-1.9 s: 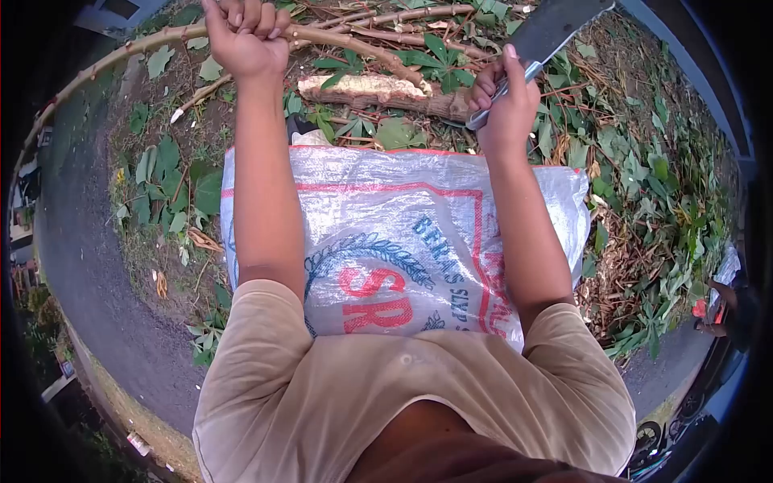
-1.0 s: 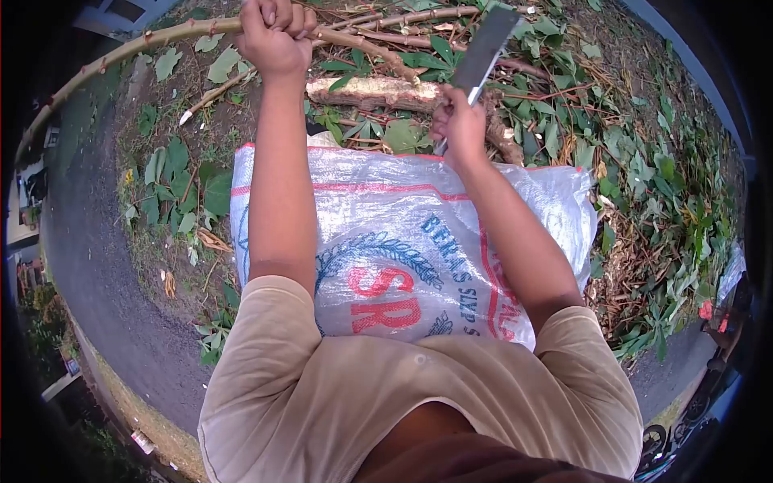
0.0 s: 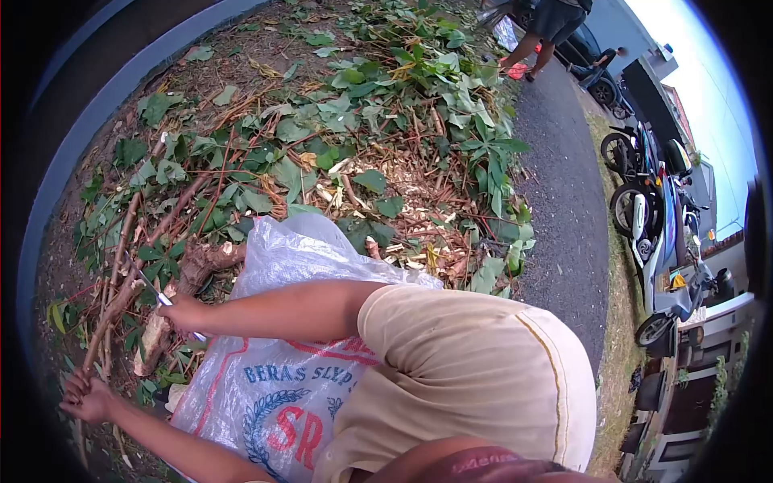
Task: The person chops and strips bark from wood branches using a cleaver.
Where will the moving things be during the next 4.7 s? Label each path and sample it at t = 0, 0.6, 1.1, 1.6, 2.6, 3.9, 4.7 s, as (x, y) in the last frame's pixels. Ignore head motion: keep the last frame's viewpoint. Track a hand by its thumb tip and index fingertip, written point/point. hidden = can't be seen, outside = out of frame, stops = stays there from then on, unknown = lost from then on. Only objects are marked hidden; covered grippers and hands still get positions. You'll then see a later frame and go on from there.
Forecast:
steel cleaver: (150, 284) (147, 313) (192, 335) (168, 294) (147, 313) (151, 310) (133, 307)
long thin curved cassava branch: (81, 392) (119, 444) (127, 455) (141, 431) (151, 447) (169, 455) (168, 453)
right hand: (161, 312)/(171, 322) (161, 318)/(181, 317) (199, 328)/(224, 319) (183, 291)/(199, 279) (165, 313)/(175, 305) (167, 318)/(177, 308) (146, 310)/(158, 310)

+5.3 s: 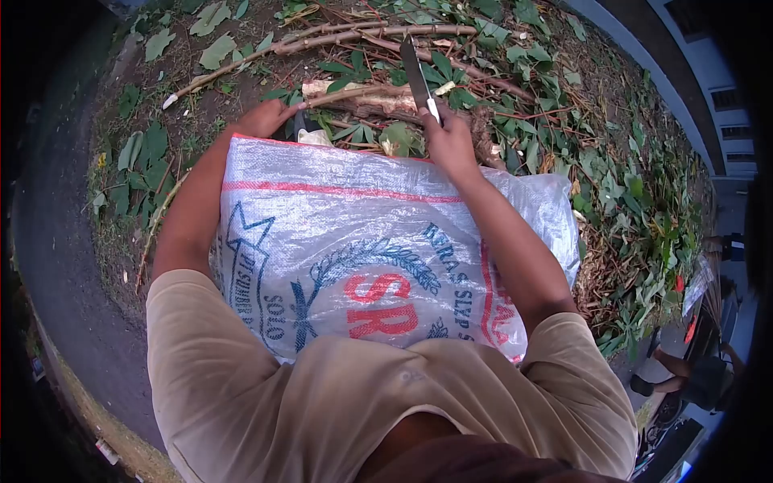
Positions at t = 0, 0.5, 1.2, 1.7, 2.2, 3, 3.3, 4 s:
steel cleaver: (418, 82) (405, 85) (428, 78) (402, 84) (410, 90) (418, 99) (496, 64) (432, 91)
long thin curved cassava branch: (236, 133) (236, 133) (237, 138) (240, 135) (231, 148) (229, 154) (227, 141) (235, 128)
left hand: (300, 104)/(275, 123) (301, 123)/(298, 102) (302, 107)/(280, 125) (305, 107)/(286, 119) (278, 122)/(263, 132) (281, 121)/(260, 136) (283, 115)/(263, 130) (295, 108)/(259, 128)
right hand: (426, 104)/(430, 105) (409, 102)/(418, 115) (443, 82)/(430, 104) (412, 95)/(414, 117) (424, 97)/(418, 122) (434, 105)/(424, 124) (510, 73)/(490, 83) (438, 105)/(426, 126)

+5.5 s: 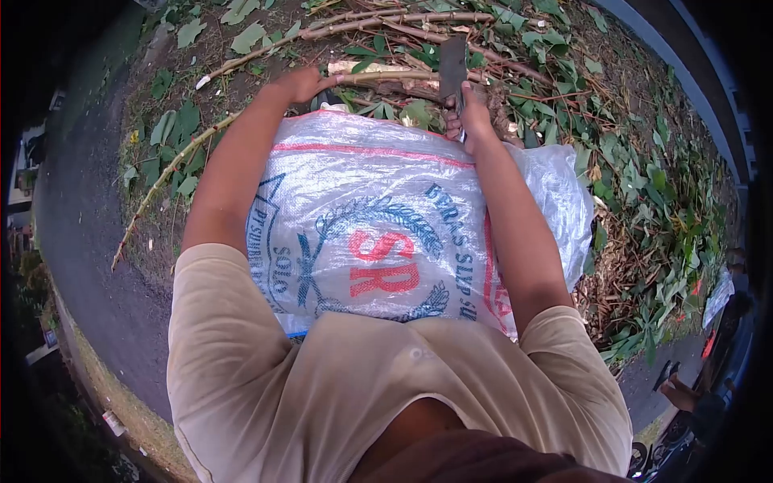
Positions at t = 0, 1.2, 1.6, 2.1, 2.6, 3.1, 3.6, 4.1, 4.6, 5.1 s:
steel cleaver: (454, 75) (475, 48) (443, 75) (471, 37) (489, 67) (451, 71) (441, 80) (467, 60) (460, 51) (426, 67)
long thin curved cassava branch: (273, 97) (272, 91) (266, 88) (264, 90) (281, 88) (312, 80) (305, 69) (291, 82) (272, 82) (273, 91)
left hand: (341, 85)/(308, 95) (345, 70)/(310, 85) (342, 65)/(311, 73) (345, 76)/(311, 84) (344, 66)/(312, 78) (355, 77)/(346, 70) (318, 67)/(311, 78) (326, 74)/(302, 83) (326, 74)/(293, 84) (323, 81)/(289, 95)
right hand: (463, 88)/(450, 108) (484, 66)/(470, 86) (454, 85)/(446, 109) (462, 64)/(461, 75) (485, 89)/(468, 107) (448, 96)/(440, 110) (436, 100)/(428, 117) (456, 82)/(439, 96) (461, 76)/(447, 98) (434, 90)/(429, 105)

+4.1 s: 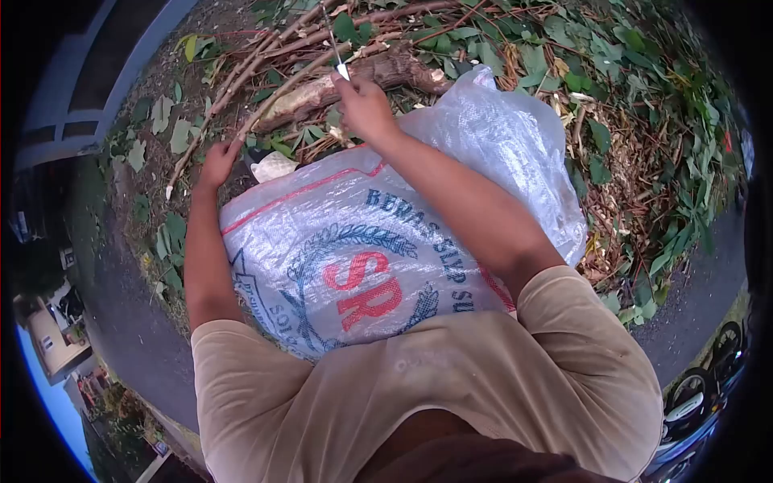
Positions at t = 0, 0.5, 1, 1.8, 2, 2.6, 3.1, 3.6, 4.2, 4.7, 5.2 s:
steel cleaver: (335, 48) (313, 51) (300, 86) (311, 83) (308, 85) hidden (322, 92) (423, 3) (319, 78) (293, 8) (309, 80)
long thin curved cassava branch: (220, 163) (204, 175) (212, 179) (222, 174) (218, 175) (215, 179) (212, 179) (216, 183) (224, 164) stops
left hand: (241, 139)/(231, 156) (237, 143)/(224, 163) (240, 148)/(228, 171) (254, 136)/(241, 155) (252, 135)/(239, 149) (258, 138)/(245, 141) (253, 140)/(237, 153) (261, 126)/(250, 116) (232, 163)/(223, 155) (237, 150)/(228, 171) (238, 141)/(233, 171)
right hand: (335, 78)/(336, 97) (329, 74)/(334, 100) (318, 102)/(328, 114) (327, 101)/(344, 115) (324, 92)/(336, 110) unknown

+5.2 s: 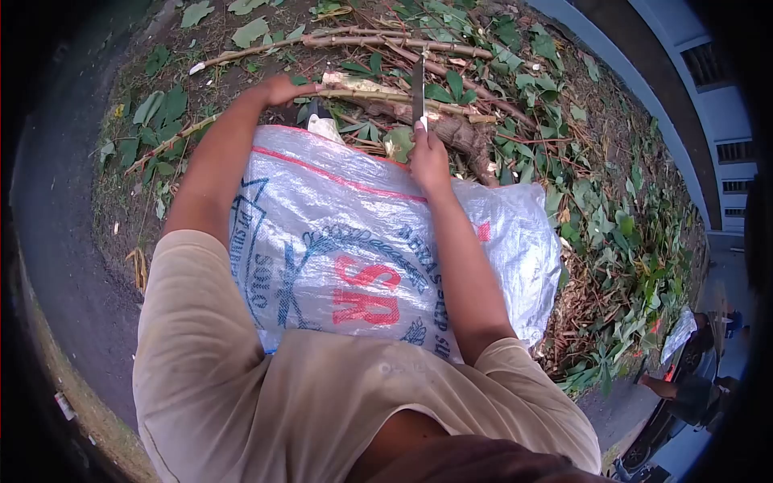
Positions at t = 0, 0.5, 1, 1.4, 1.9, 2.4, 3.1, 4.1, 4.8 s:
steel cleaver: (419, 97) (423, 106) (506, 58) (424, 104) (477, 69) (430, 102) (488, 77) (469, 76) (436, 89)
long thin curved cassava branch: (287, 93) (291, 90) (279, 97) (288, 96) (282, 99) (299, 74) (331, 87) (327, 79) (316, 83)
left hand: (324, 86)/(289, 104) (318, 89)/(282, 98) (312, 97)/(274, 107) (316, 94)/(275, 106) (318, 90)/(276, 105) (324, 83)/(295, 78) (334, 94)/(330, 85) (350, 88)/(339, 79) (340, 92)/(337, 84)
right hand: (419, 126)/(416, 140) (433, 122)/(420, 139) (497, 94)/(473, 103) (434, 118)/(419, 135) (460, 105)/(448, 117) (433, 117)/(423, 135) (474, 111)/(460, 116) (463, 103)/(445, 116) (438, 111)/(425, 127)

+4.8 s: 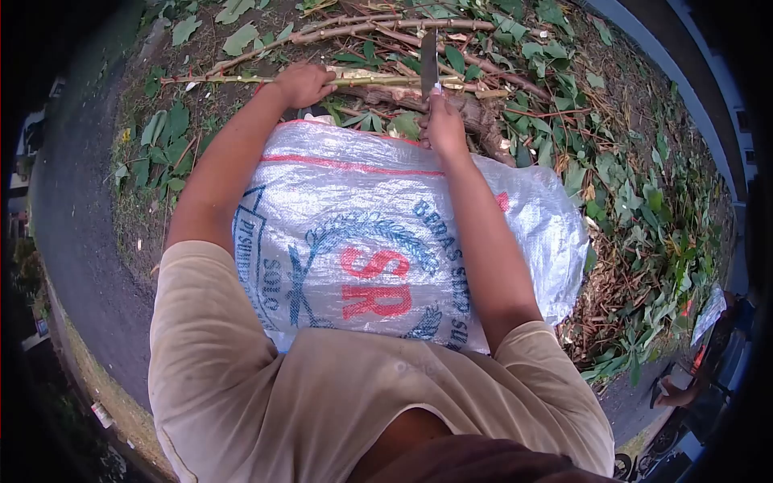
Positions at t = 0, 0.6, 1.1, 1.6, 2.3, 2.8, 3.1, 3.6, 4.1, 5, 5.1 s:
steel cleaver: (430, 70) (447, 86) (463, 42) (445, 79) (481, 30) (433, 71) (475, 40) (418, 83) (434, 42) (420, 74) (440, 62)
long thin curved cassava branch: (308, 81) (319, 83) (306, 72) (315, 76) (315, 75) (324, 80) (330, 82) (307, 93) (312, 86) (316, 84) (309, 78)
left hand: (333, 86)/(330, 79) (332, 87)/(320, 84) (334, 85)/(322, 75) (335, 85)/(310, 79) (338, 78)/(325, 78) (339, 85)/(309, 97) (362, 88)/(355, 76) (307, 94)/(289, 114) (317, 88)/(287, 102) (317, 82)/(285, 95) (316, 80)/(283, 99)
right hand: (435, 93)/(425, 112) (459, 96)/(438, 104) (449, 81)/(446, 90) (463, 89)/(448, 98) (484, 64)/(465, 72) (443, 92)/(432, 103) (464, 80)/(452, 80) (425, 108)/(433, 113) (430, 87)/(438, 88) (434, 94)/(425, 110) (463, 79)/(439, 90)

